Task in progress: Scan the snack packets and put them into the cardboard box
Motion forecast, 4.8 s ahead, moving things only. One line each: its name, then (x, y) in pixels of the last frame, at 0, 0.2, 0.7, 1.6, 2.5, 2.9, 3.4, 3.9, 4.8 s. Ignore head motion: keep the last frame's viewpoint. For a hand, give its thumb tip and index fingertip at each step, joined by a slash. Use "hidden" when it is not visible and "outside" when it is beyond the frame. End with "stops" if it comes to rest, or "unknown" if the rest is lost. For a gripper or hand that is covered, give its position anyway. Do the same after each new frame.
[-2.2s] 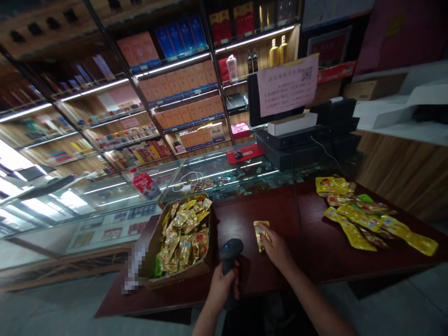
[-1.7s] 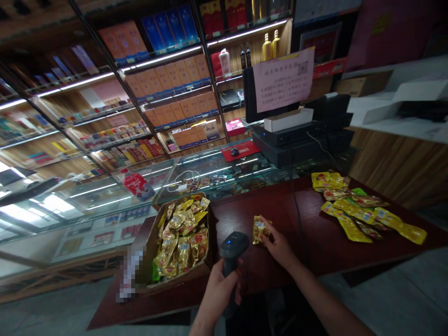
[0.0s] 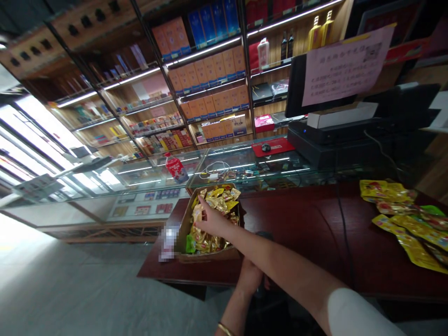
black handheld barcode scanner: (263, 239) (257, 256) (263, 244) (262, 245) (262, 245) (270, 244) (271, 243) (269, 243) (256, 257)
gold foil snack packet: (198, 215) (210, 210) hidden hidden hidden hidden hidden hidden hidden
yellow snack packet: (420, 254) (420, 254) (420, 254) (318, 213) (292, 230) (290, 232) (289, 231) (291, 230) hidden
yellow snack packet: (387, 225) (387, 225) (359, 214) (321, 200) (327, 204) stops
left hand: (271, 254)/(273, 265) (271, 256)/(269, 262) (273, 256)/(269, 256) (273, 257)/(269, 257) (272, 258)/(268, 256) (277, 263)/(275, 257) (279, 262)/(277, 259) (275, 262)/(274, 258) (269, 260)/(268, 263)
right hand: (196, 227)/(198, 199) (216, 220)/(215, 201) (348, 214)/(370, 207) (321, 212)/(322, 201) (294, 228)/(299, 210) (289, 232)/(288, 214) (288, 232)/(289, 212) (290, 229)/(290, 216) (222, 218)/(218, 209)

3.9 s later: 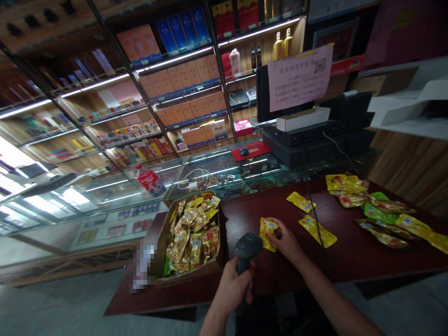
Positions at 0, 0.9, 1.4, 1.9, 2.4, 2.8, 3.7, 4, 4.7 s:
black handheld barcode scanner: (247, 252) (237, 269) (241, 256) (238, 255) (247, 249) (251, 250) (240, 257) (236, 260) (240, 255)
yellow snack packet: (318, 231) (318, 231) (309, 225) (267, 228) (270, 229) (269, 228) (230, 209) hidden hidden
yellow snack packet: (301, 202) (301, 202) (301, 202) (301, 202) (301, 202) (301, 202) (301, 202) (301, 202) (284, 207)
left hand: (254, 272)/(253, 267) (249, 270)/(249, 273) (251, 268)/(248, 267) (249, 268)/(247, 266) (258, 266)/(255, 265) (261, 267)/(259, 265) (250, 269)/(248, 267) stops
right hand: (268, 233)/(268, 219) (198, 233)/(194, 223) (312, 230)/(314, 219) (267, 235)/(270, 217) (268, 233)/(273, 221) (268, 233)/(272, 222) (231, 213)/(232, 197) unknown

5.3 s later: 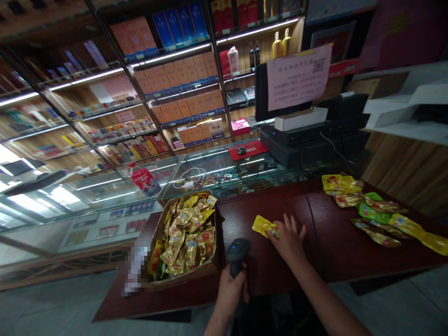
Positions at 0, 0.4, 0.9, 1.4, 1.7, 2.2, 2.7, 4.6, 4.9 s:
black handheld barcode scanner: (237, 256) (237, 256) (241, 252) (246, 252) (247, 253) (247, 252) (239, 252) (235, 254) (236, 255)
yellow snack packet with red print: (333, 183) (333, 183) (333, 183) (333, 183) (333, 183) (333, 183) (333, 183) (318, 182) (292, 199)
left hand: (248, 269)/(244, 267) (248, 270)/(244, 267) (252, 267)/(248, 264) (255, 273)/(252, 267) (254, 274)/(252, 267) (256, 273)/(254, 269) (248, 269)/(247, 265) (245, 266)/(241, 267) (245, 268)/(243, 267)
right hand: (270, 230)/(275, 223) (276, 226)/(282, 214) (273, 228)/(273, 214) (270, 230)/(273, 211) (270, 231)/(271, 213) (270, 231)/(272, 212) (270, 224)/(272, 211) (312, 185)/(320, 179) (293, 208)/(292, 196)

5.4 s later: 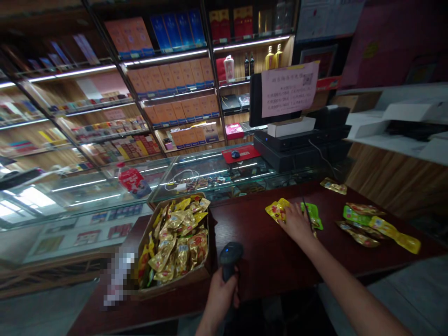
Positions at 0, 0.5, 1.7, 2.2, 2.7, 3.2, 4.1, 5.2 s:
black handheld barcode scanner: (230, 259) (231, 260) (238, 255) (239, 256) (234, 257) (224, 275) (229, 259) (238, 249)
yellow snack packet with red print: (277, 211) (264, 223) (254, 231) (254, 230) (256, 229) (167, 241) (143, 266) (143, 266)
yellow snack packet: hidden (275, 214) (275, 214) (275, 214) (275, 214) (275, 214) (256, 223) (258, 224)
left hand: (238, 273)/(236, 271) (240, 273)/(236, 271) (244, 277)/(244, 271) (247, 276)/(245, 273) (242, 274)/(240, 271) (236, 275)/(235, 278) (238, 273)/(235, 271) (249, 265)/(246, 262)
right hand: (282, 218)/(283, 209) (264, 228)/(262, 220) (258, 240)/(257, 220) (259, 240)/(257, 221) (260, 230)/(264, 215) (169, 242)/(169, 222) (262, 226)/(261, 221) (259, 229)/(261, 223)

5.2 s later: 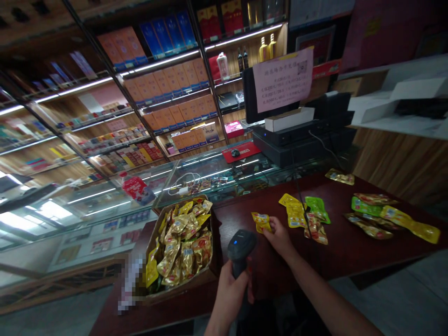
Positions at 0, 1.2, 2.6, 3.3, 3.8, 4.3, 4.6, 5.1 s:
black handheld barcode scanner: (241, 251) (242, 253) (225, 268) (237, 261) (237, 261) (241, 259) (246, 257) (248, 259)
yellow snack packet: (296, 217) (296, 217) (296, 217) (274, 220) (265, 224) (269, 233) stops
left hand: (253, 267)/(251, 263) (255, 272)/(251, 269) (238, 273)/(238, 271) (248, 275)/(245, 273) (247, 276)/(244, 273) (252, 276)/(248, 271) (254, 279)/(252, 272) (257, 282)/(254, 276)

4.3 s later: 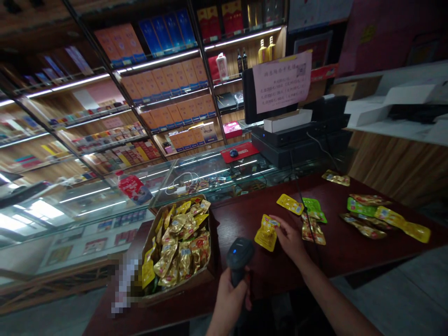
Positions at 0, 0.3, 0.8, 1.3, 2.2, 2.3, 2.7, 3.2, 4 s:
black handheld barcode scanner: (239, 259) (244, 257) (246, 259) (246, 258) (228, 268) (227, 270) (228, 263) (228, 260) (229, 260)
yellow snack packet: (267, 232) (263, 232) (263, 233) (262, 232) (197, 210) (182, 208) (180, 212) stops
yellow snack packet: (290, 204) (290, 204) (290, 204) (290, 204) (290, 204) (290, 204) (290, 204) (284, 201) (256, 221)
left hand: (250, 275)/(246, 271) (253, 278)/(250, 272) (255, 281)/(253, 276) (252, 286)/(251, 275) (238, 278)/(239, 272) (238, 278)/(238, 273) (237, 278)/(236, 271) (237, 272)/(237, 269) (237, 272)/(237, 269)
right hand: (275, 226)/(270, 217) (267, 234)/(266, 217) (268, 237)/(263, 220) (267, 235)/(264, 218) (196, 210)/(197, 201) (188, 207)/(189, 198) (261, 227)/(257, 220) (278, 214)/(282, 205) (260, 226)/(266, 212)

